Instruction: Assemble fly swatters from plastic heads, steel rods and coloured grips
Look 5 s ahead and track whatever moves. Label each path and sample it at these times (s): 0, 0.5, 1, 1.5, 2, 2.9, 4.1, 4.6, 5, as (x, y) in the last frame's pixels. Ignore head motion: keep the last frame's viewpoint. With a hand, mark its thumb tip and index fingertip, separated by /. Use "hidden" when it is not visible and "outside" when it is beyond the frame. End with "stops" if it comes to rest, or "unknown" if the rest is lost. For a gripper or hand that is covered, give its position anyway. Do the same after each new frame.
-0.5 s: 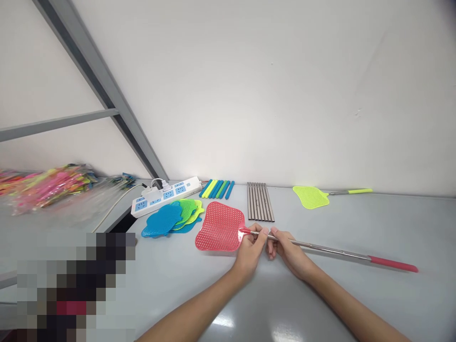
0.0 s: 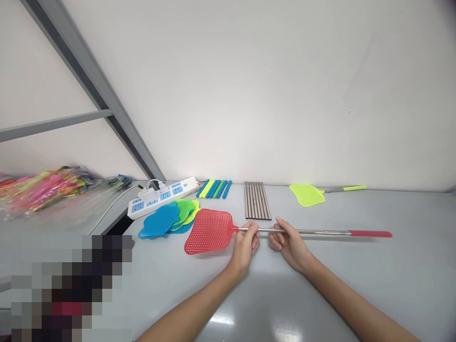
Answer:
red fly swatter with steel rod and red grip: (284, 231) (279, 223) (281, 223) (282, 224) (282, 223) (280, 229) (277, 234) stops
left hand: (258, 222)/(257, 237) (252, 220)/(254, 233) (243, 218)/(255, 232) (248, 219)/(256, 233) (252, 221)/(258, 235) (262, 228)/(266, 244) (268, 231)/(278, 252) (261, 231)/(269, 251) (253, 232)/(260, 252)
right hand: (277, 218)/(287, 243) (290, 209)/(301, 229) (294, 208)/(302, 229) (295, 208)/(302, 229) (294, 209)/(302, 229) (291, 211)/(298, 230) (300, 209)/(301, 227) (292, 212)/(293, 232) (284, 220)/(293, 246)

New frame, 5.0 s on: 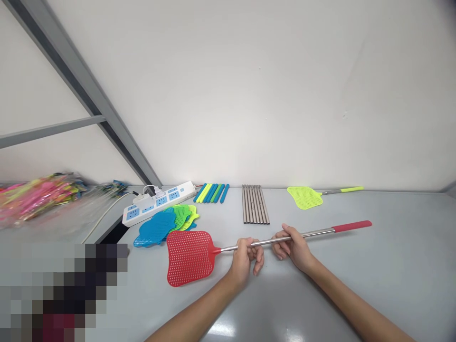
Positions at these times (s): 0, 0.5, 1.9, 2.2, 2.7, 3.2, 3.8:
red fly swatter with steel rod and red grip: (271, 240) (270, 243) (272, 254) (269, 250) (260, 238) (261, 240) (258, 233)
left hand: (251, 238)/(258, 259) (252, 239)/(259, 262) (255, 245)/(260, 273) (265, 240)/(271, 264) (260, 233)/(273, 230) (260, 234)/(274, 230) (256, 230)/(270, 227)
right hand: (282, 224)/(291, 251) (281, 227)/(291, 253) (276, 239)/(286, 266) (271, 237)/(273, 265) (290, 215)/(300, 233) (302, 211)/(313, 226) (310, 208)/(321, 223)

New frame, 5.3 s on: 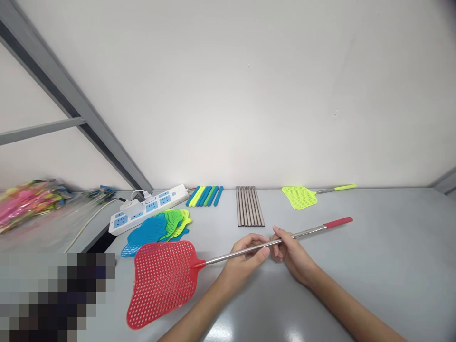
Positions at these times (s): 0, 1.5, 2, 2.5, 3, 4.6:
red fly swatter with steel rod and red grip: (261, 246) (262, 241) (264, 245) (267, 248) (271, 248) (272, 253)
left hand: (267, 249)/(268, 244) (245, 230)/(256, 243) (254, 242)/(258, 270) stops
right hand: (275, 228)/(279, 256) (280, 224)/(287, 252) (279, 226)/(290, 258) (277, 231)/(290, 266) (278, 233)/(290, 270) (274, 238)/(274, 276)

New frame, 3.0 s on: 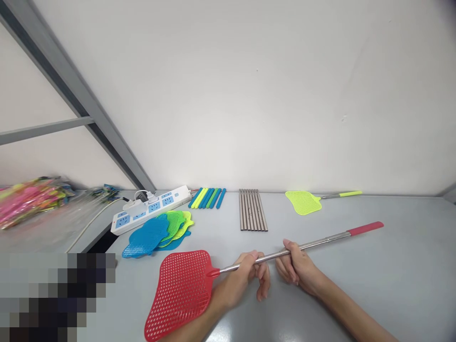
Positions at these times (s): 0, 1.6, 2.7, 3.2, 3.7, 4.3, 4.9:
right hand: (283, 240)/(295, 279) (279, 244)/(278, 284) (278, 238)/(275, 262) (277, 238)/(271, 258) stops

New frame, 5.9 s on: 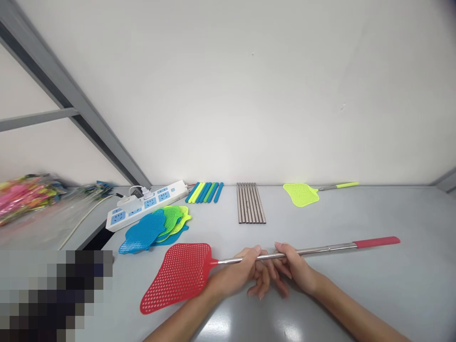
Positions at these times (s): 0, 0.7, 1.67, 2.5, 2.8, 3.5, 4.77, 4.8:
red fly swatter with steel rod and red grip: (274, 256) (271, 251) (271, 241) (273, 242) (277, 245) (279, 249) (281, 253) (281, 252)
left hand: (261, 246)/(278, 279) (259, 242)/(267, 273) (233, 221)/(246, 243) (236, 227)/(245, 247) (246, 233)/(254, 259) (249, 241)/(255, 267) (254, 243)/(258, 272) (255, 242)/(258, 271)
right hand: (275, 244)/(290, 276) (273, 239)/(280, 269) (276, 231)/(287, 256) (279, 229)/(286, 257) (279, 235)/(292, 269) (280, 238)/(296, 268) (273, 242)/(283, 280) (273, 241)/(282, 279)

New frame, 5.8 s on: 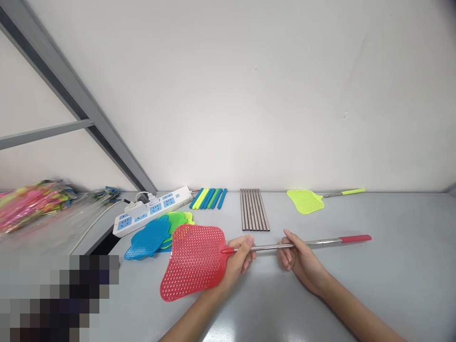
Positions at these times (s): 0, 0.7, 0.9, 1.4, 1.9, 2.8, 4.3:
red fly swatter with steel rod and red grip: (279, 246) (280, 244) (280, 245) (279, 247) (280, 249) (283, 246) (281, 256)
left hand: (250, 235)/(253, 258) (242, 231)/(250, 246) (229, 228)/(249, 248) (238, 231)/(251, 252) (240, 232)/(253, 252) (223, 225)/(230, 243) (228, 231)/(245, 242)
right hand: (288, 230)/(294, 259) (286, 233)/(292, 259) (285, 234)/(291, 259) (284, 236)/(282, 269) (284, 237)/(283, 267) (283, 238)/(295, 265) (279, 249)/(293, 281)

